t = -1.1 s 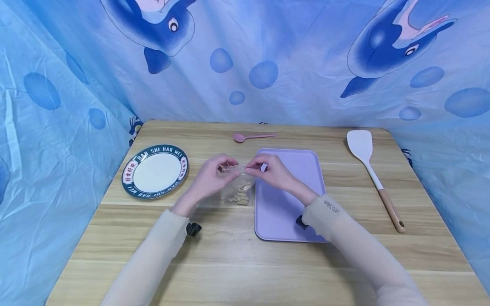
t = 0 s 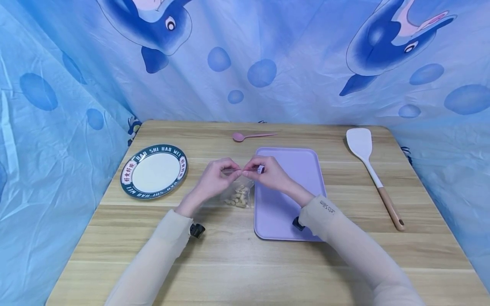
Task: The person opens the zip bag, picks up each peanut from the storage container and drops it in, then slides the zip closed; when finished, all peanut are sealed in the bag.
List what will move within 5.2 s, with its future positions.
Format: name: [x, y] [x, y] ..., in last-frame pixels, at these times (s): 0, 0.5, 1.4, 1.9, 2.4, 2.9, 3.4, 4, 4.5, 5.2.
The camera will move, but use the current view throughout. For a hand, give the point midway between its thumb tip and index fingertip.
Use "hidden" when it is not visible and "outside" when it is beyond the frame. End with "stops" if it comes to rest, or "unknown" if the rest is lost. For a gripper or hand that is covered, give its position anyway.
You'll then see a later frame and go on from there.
right hand: [239, 174] [240, 175] [238, 175] [240, 176] [243, 176] [249, 175] [256, 173] [242, 173] [240, 175] [246, 177]

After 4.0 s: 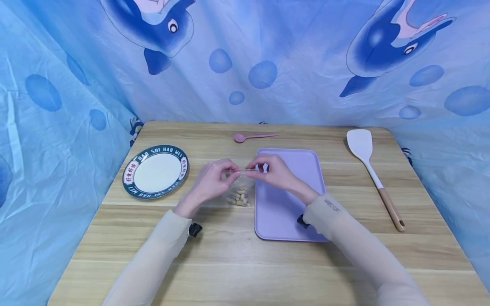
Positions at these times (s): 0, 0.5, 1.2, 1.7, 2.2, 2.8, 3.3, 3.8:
clear zip bag with peanuts: [240, 189] [241, 190] [242, 192] [242, 192] [239, 188] [234, 199] [247, 190] [274, 195]
left hand: [235, 175] [236, 176] [229, 178] [227, 178] [221, 179] [217, 188] [229, 183] [257, 185]
right hand: [242, 173] [241, 175] [247, 177] [248, 177] [246, 179] [244, 188] [260, 181] [287, 185]

